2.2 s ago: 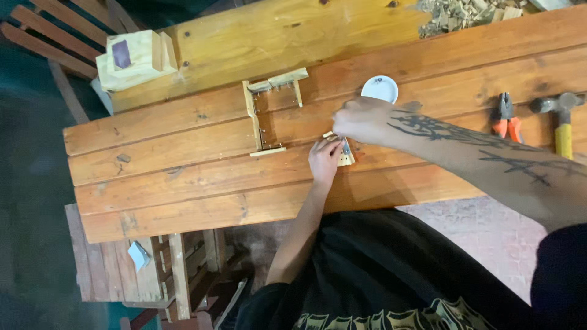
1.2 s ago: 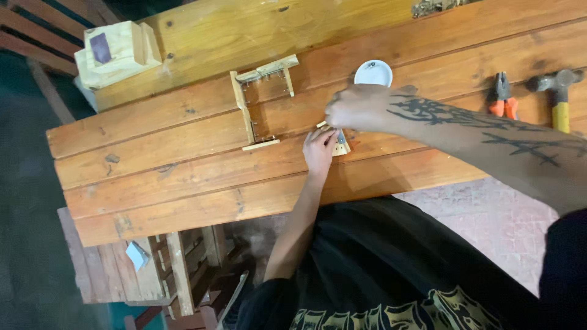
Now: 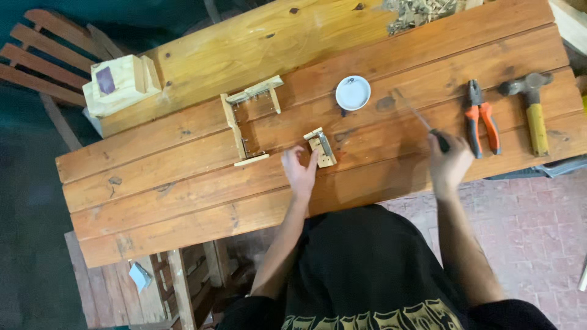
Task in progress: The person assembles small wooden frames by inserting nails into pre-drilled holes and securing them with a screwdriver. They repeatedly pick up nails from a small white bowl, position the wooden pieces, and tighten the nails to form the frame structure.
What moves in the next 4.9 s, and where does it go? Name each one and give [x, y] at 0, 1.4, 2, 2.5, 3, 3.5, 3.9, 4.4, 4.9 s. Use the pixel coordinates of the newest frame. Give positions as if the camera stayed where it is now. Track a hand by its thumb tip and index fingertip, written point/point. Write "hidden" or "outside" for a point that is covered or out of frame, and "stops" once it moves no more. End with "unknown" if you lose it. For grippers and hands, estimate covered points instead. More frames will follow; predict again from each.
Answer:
screwdriver with black and green handle: [429, 128] [416, 127] stops
small wooden block with drilled holes: [324, 151] [301, 139] [290, 128] [281, 126] [281, 125] [281, 124] [282, 125] [281, 126] [279, 122]
small wooden block with metal bracket: [313, 134] [296, 160] [283, 152] [278, 152] [279, 152] [278, 152] hidden hidden hidden
left hand: [317, 149]/[308, 147] [297, 162]/[286, 151] [280, 163]/[266, 151] [259, 162]/[233, 161] [264, 161]/[236, 153] [236, 156]/[219, 151] [243, 146]/[236, 149] [235, 149]/[233, 156] [228, 160]/[221, 153]
right hand: [430, 133]/[437, 133] [301, 137]/[301, 122] [293, 154]/[291, 141] [287, 152]/[287, 142] [287, 153]/[282, 136] [285, 153]/[283, 137] [263, 169]/[260, 154] [257, 163]/[260, 156] [259, 163]/[260, 145]

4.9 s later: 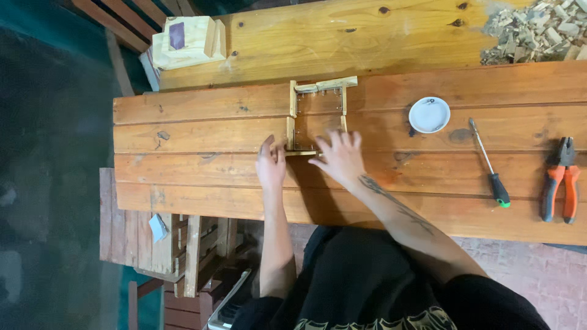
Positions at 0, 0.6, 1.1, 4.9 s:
left hand: [280, 148]/[275, 139] [292, 156]/[272, 140] [300, 157]/[282, 144] [314, 245]/[308, 250]
right hand: [312, 160]/[318, 142] [335, 159]/[339, 144] [334, 159]/[338, 142] [439, 283]/[441, 291]

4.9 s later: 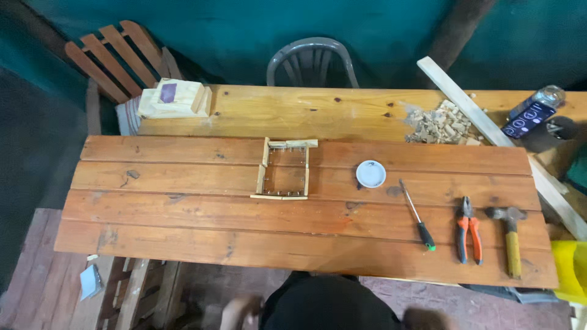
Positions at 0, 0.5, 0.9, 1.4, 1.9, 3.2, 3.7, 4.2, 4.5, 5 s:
small wooden block with drilled holes: [306, 182] [306, 182] [306, 182] [306, 182] [306, 182] [306, 182] [306, 182] [306, 182] [306, 182] [318, 179]
left hand: [275, 294]/[269, 301] [266, 192]/[298, 170] [261, 193]/[290, 171] [306, 183]/[314, 169] [335, 210]/[318, 159] unknown
right hand: [391, 322]/outside [438, 202]/[403, 173] [433, 205]/[402, 175] [403, 195]/[363, 187] [353, 216]/[369, 166] unknown

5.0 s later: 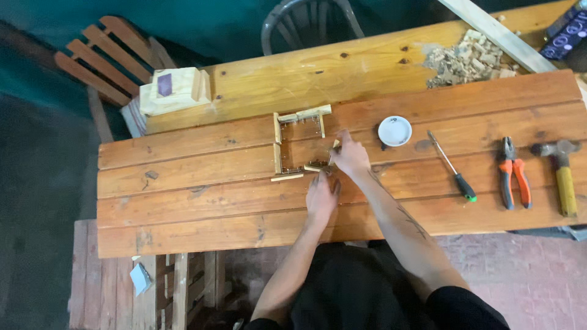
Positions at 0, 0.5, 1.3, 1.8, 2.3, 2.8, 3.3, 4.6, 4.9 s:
screwdriver with black and green handle: [455, 171] [455, 171] [469, 164] [421, 165] [408, 166] hidden hidden hidden hidden
small wooden block with drilled holes: [334, 152] [357, 179] [364, 177] [362, 180] [362, 178] [365, 181] hidden hidden hidden
small wooden block with metal bracket: [314, 168] [341, 163] [346, 165] stops
left hand: [339, 182]/[326, 172] [344, 191]/[343, 177] [367, 184]/[363, 178] [365, 182]/[361, 184] [367, 182]/[362, 184] [367, 183]/[362, 185] [360, 187]/[358, 187] [365, 183]/[363, 182] [366, 184]/[364, 182]
right hand: [332, 152]/[340, 141] [362, 188]/[373, 170] [464, 189]/[477, 177] [403, 168]/[413, 162] [395, 167]/[403, 160] [380, 169]/[390, 173] [373, 188]/[365, 171] [376, 185]/[367, 171] [379, 172]/[370, 162]

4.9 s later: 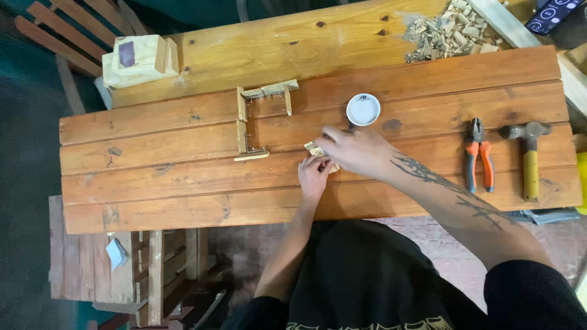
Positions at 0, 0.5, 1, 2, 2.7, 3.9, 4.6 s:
screwdriver with black and green handle: hidden hidden hidden [418, 154] [416, 143] [355, 140] hidden
small wooden block with drilled holes: hidden hidden [328, 158] [328, 158] [332, 163] [336, 163] [338, 166]
small wooden block with metal bracket: [310, 146] [314, 144] [315, 144] [317, 142] [324, 145] stops
left hand: [333, 163]/[330, 161] [333, 163]/[330, 164] [334, 162]/[332, 159] [370, 177]/[363, 168] [331, 157]/[328, 152] [336, 153]/[333, 150] [338, 154]/[334, 152]
right hand: [336, 152]/[326, 141] [334, 163]/[327, 152] [345, 160]/[342, 148] [373, 171]/[382, 166] [393, 160]/[420, 148] [346, 141]/[357, 135] [347, 138]/[356, 144]

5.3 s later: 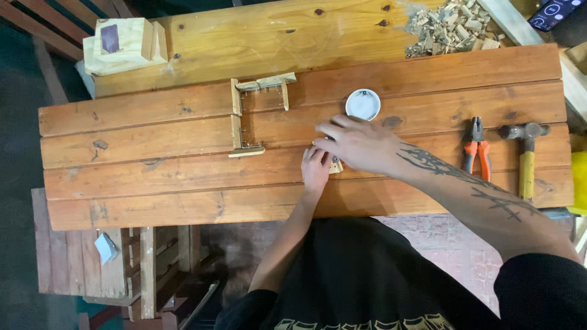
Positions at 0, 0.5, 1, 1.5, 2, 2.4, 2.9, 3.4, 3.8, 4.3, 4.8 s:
screwdriver with black and green handle: hidden hidden [385, 153] [414, 152] [405, 151] [405, 151] [405, 151] [405, 151] [405, 151] [415, 153] [355, 142]
small wooden block with drilled holes: [336, 165] [337, 164] [334, 162] [329, 150] [329, 150] [333, 160] [327, 152] [503, 70] [505, 77] stops
small wooden block with metal bracket: [319, 142] [317, 143] [322, 141] [323, 139] [323, 139] [324, 142] [295, 147] [326, 148] [329, 148] [331, 157] [330, 156]
left hand: [332, 152]/[329, 152] [331, 155]/[329, 151] [333, 151]/[330, 149] [343, 165]/[342, 162] [352, 170]/[348, 153] [335, 146]/[307, 121] [307, 148]/[287, 130] [335, 150]/[329, 138] [337, 149]/[330, 139] [329, 150]/[328, 132] [327, 147]/[328, 131]
right hand: [335, 145]/[326, 140] [337, 156]/[329, 145] [393, 160]/[392, 153] [424, 172]/[436, 160] [355, 167]/[356, 162] [363, 112]/[368, 105] [325, 171]/[338, 153] [481, 90]/[512, 72] [457, 106]/[475, 94] [418, 169]/[427, 157] [346, 143]/[355, 134]

